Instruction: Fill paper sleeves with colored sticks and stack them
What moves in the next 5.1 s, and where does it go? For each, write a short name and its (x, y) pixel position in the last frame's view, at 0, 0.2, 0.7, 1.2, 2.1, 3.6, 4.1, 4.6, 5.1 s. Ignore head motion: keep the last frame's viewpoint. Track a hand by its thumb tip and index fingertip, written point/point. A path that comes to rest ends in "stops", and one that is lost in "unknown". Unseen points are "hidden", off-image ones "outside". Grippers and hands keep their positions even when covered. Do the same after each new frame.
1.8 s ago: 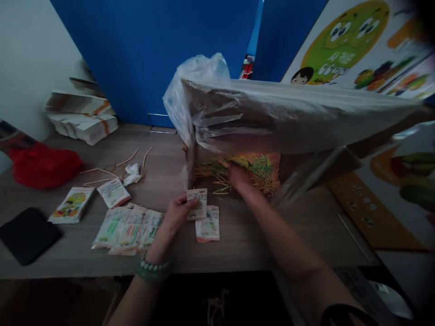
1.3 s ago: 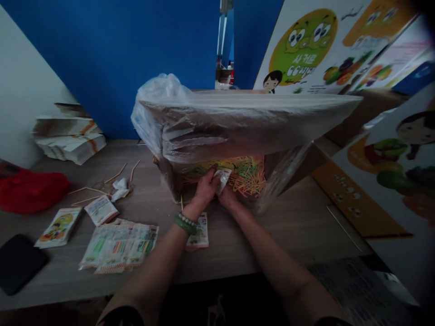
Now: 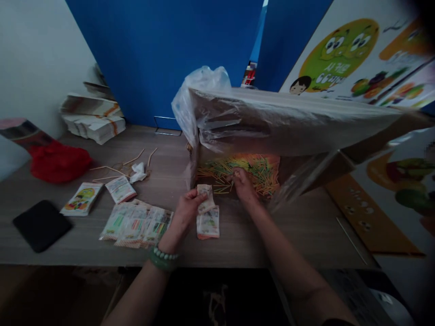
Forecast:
printed paper sleeve: (205, 197) (204, 195) (209, 198) (211, 201) (212, 201) (167, 227) (165, 229) (163, 230) (170, 229)
bunch of colored sticks: (237, 175) (233, 179) (219, 183) (222, 189) (217, 190) hidden hidden hidden hidden
single pale stick: (196, 191) (196, 191) (196, 191) (196, 191) (196, 191) (196, 191) (196, 191) (212, 199) hidden
left hand: (210, 194)/(208, 195) (210, 196)/(205, 200) (214, 201)/(210, 206) (216, 201)/(212, 206) (213, 205)/(213, 208) (170, 215)/(174, 217) (172, 216)/(175, 209) (206, 239)/(208, 231) (166, 230)/(163, 226)
right hand: (232, 175)/(230, 174) (233, 171)/(232, 174) (218, 175)/(216, 178) (226, 181)/(224, 184) (220, 180)/(220, 184) (192, 206)/(193, 207) (218, 197)/(215, 196) (217, 204)/(211, 202) (219, 192)/(217, 184)

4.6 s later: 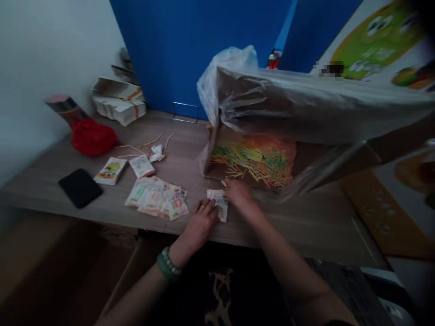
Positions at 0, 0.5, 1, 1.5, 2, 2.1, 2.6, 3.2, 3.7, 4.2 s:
bunch of colored sticks: hidden hidden hidden hidden hidden hidden hidden (253, 155) (241, 164) (248, 163)
left hand: (215, 218)/(217, 212) (180, 205)/(177, 202) (191, 207)/(193, 198) (228, 193)/(234, 191) (236, 183)/(242, 181) (235, 184)/(242, 181) (232, 185)/(240, 184) (233, 186)/(240, 183) (241, 160)/(243, 155) (227, 150)/(227, 146)
right hand: (227, 188)/(222, 187) (230, 178)/(228, 171) (231, 175)/(229, 168) (259, 171)/(255, 166) (264, 169)/(260, 167) (249, 165)/(245, 163) (245, 163)/(243, 163) (248, 155)/(245, 155) (234, 168)/(231, 163) (242, 163)/(240, 164)

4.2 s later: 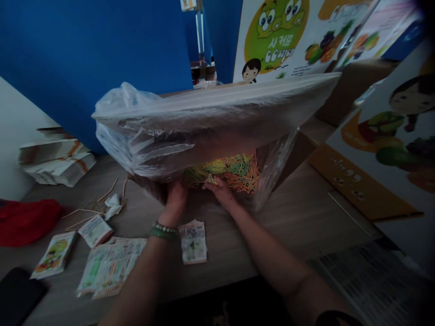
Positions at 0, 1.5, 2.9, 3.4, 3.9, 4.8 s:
printed paper sleeve: (193, 243) (191, 239) (187, 201) (191, 206) (193, 204) (194, 199)
bunch of colored sticks: (212, 181) (205, 186) (210, 185) (195, 190) (200, 188) (199, 186)
left hand: (185, 177)/(186, 171) (186, 236)/(181, 242) (190, 202)/(186, 210) (196, 207)/(191, 214) (199, 205)/(194, 211) (198, 198)/(196, 206)
right hand: (206, 184)/(204, 185) (205, 189)/(201, 188) (204, 185)/(205, 187) (189, 181)/(194, 181) (196, 178)/(201, 180) (196, 177)/(201, 178)

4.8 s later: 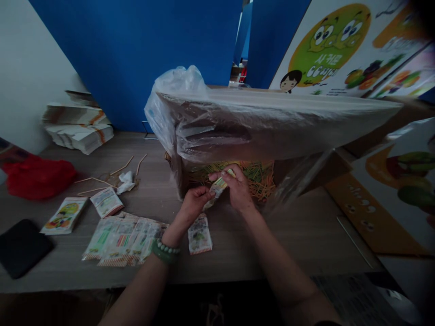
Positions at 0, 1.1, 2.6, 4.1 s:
printed paper sleeve: (215, 192) (217, 174) (142, 251) (148, 246)
printed paper sleeve: (199, 234) (199, 234) (206, 224) (229, 215)
left hand: (218, 193)/(212, 199) (217, 166)/(219, 164) (175, 232)/(180, 224) (227, 211)/(228, 214)
right hand: (223, 171)/(225, 173) (229, 167)/(225, 167) (218, 220)/(214, 222) (239, 169)/(236, 167)

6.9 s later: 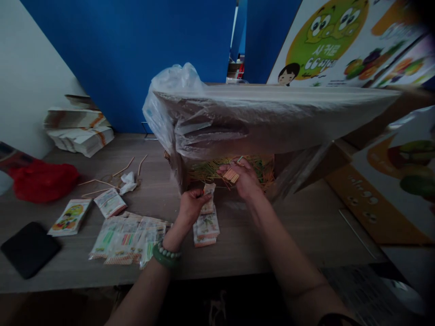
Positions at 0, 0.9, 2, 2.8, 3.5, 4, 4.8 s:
printed paper sleeve: (208, 197) (211, 198) (215, 180) (192, 230) (162, 239) (166, 236) (157, 240)
bunch of colored sticks: (232, 173) (221, 180) (216, 170) hidden hidden hidden hidden
printed paper sleeve: (206, 224) (206, 224) (206, 224) (206, 224) (206, 224) (208, 226) (193, 212)
left hand: (213, 195)/(208, 200) (216, 198)/(213, 199) (222, 178)/(220, 176) (188, 222)/(195, 223) (162, 230)/(160, 219) (169, 246)/(169, 228) (200, 202)/(196, 200)
right hand: (230, 161)/(232, 165) (219, 175)/(221, 175) unknown

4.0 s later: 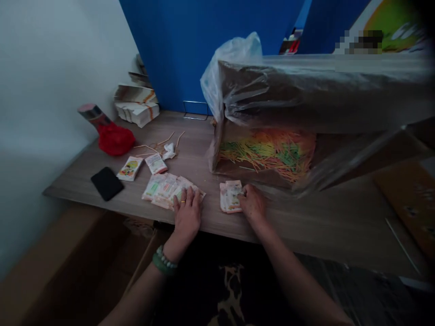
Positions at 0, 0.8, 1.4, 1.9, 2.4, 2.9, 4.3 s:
printed paper sleeve: (233, 195) (226, 175) (229, 177) (253, 162) (268, 154) (251, 171) (248, 167)
left hand: (197, 204)/(198, 191) (231, 171)/(227, 171) (234, 177)/(231, 178) (250, 164)/(252, 163) (261, 158)/(262, 156) (247, 170)/(244, 167) (250, 172)/(245, 174)
right hand: (242, 193)/(240, 192) (238, 164)/(234, 167) (249, 149)/(246, 146) (256, 156)/(253, 155) (250, 164)/(247, 164) (259, 158)/(257, 157) (256, 145)/(254, 149)

